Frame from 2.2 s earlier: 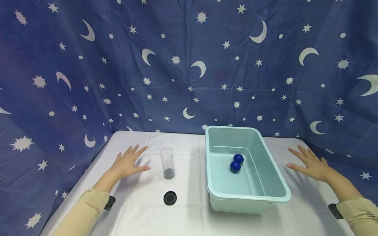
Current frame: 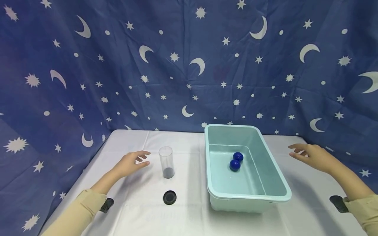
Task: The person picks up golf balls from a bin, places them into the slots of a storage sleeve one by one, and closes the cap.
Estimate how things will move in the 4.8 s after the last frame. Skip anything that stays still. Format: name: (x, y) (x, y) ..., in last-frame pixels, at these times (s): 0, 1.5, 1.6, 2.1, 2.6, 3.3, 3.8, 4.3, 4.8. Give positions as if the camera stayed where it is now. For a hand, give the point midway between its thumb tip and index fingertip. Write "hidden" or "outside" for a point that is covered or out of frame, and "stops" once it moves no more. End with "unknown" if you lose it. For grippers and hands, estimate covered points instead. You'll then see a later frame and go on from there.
left hand: (149, 158) (162, 159) (163, 159) (168, 159) (169, 160) (170, 158) stops
right hand: (287, 153) (251, 140) (249, 140) (237, 140) (230, 139) (226, 145) (228, 153) (230, 159) (231, 163)

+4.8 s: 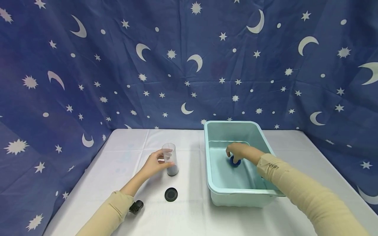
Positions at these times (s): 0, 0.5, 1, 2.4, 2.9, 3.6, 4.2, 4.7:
clear plastic tube sleeve: (171, 159) (172, 160) (173, 160) (177, 154) (179, 153) (182, 149) (185, 147) (187, 146)
blue golf ball: (234, 162) (234, 161) (234, 158) (223, 140) (221, 132) (220, 126) (213, 131) (207, 135)
left hand: (172, 157) (174, 157) (175, 157) (180, 151) (182, 150) (185, 147) (187, 145) (189, 146)
right hand: (231, 159) (231, 162) (231, 159) (221, 139) (220, 130) (221, 124) (214, 129) (207, 133)

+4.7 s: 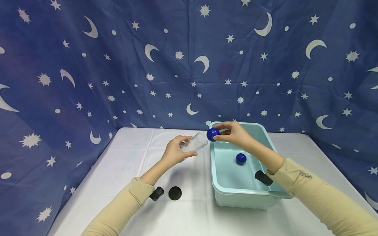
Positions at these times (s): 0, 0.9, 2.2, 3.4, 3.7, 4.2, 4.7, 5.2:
blue golf ball: (213, 134) (202, 141) hidden hidden hidden hidden hidden hidden
right hand: (213, 133) (207, 135) (219, 158) (245, 197) (241, 198) (225, 194) (228, 193) (230, 191)

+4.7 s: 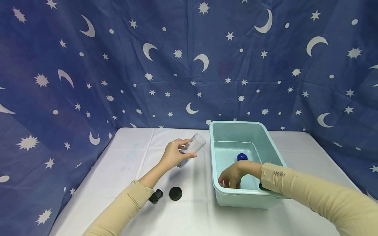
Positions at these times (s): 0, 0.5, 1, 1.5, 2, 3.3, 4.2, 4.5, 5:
orange golf ball: hidden (228, 186) (231, 181) (233, 169) (232, 157) (229, 127) (215, 134) (210, 137) (194, 150)
right hand: (228, 193) (231, 191) (231, 181) (233, 170) (231, 158) (229, 127) (215, 134) (210, 136) (212, 133)

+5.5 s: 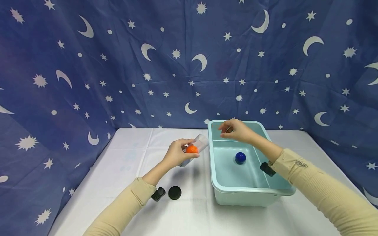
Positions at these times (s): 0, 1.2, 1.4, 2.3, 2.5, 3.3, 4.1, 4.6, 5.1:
blue golf ball: (240, 158) (240, 158) (240, 158) (241, 157) (241, 157) (239, 150) (235, 143) (233, 132) (231, 125)
right hand: (220, 134) (231, 150) (233, 151) (237, 157) (237, 157) (235, 151) (232, 143) (230, 131) (229, 124)

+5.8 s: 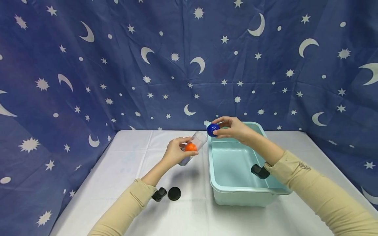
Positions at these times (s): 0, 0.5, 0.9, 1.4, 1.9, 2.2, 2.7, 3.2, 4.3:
clear plastic tube sleeve: (192, 148) (193, 148) (192, 150) (187, 152) (177, 152) (171, 153) (161, 157) (158, 158) (157, 161)
blue golf ball: (213, 130) (207, 133) (199, 142) (191, 144) (180, 143) (172, 145) (163, 149) (157, 151) (155, 154)
orange golf ball: (191, 148) (192, 148) (192, 150) (186, 153) (176, 152) (169, 154) (160, 157) (157, 159) (157, 162)
left hand: (195, 145) (196, 145) (196, 147) (190, 149) (180, 148) (172, 150) (163, 153) (158, 154) (156, 159)
right hand: (213, 129) (205, 132) (203, 132) (200, 142) (197, 151) (194, 159) (181, 177) (170, 191) (170, 191)

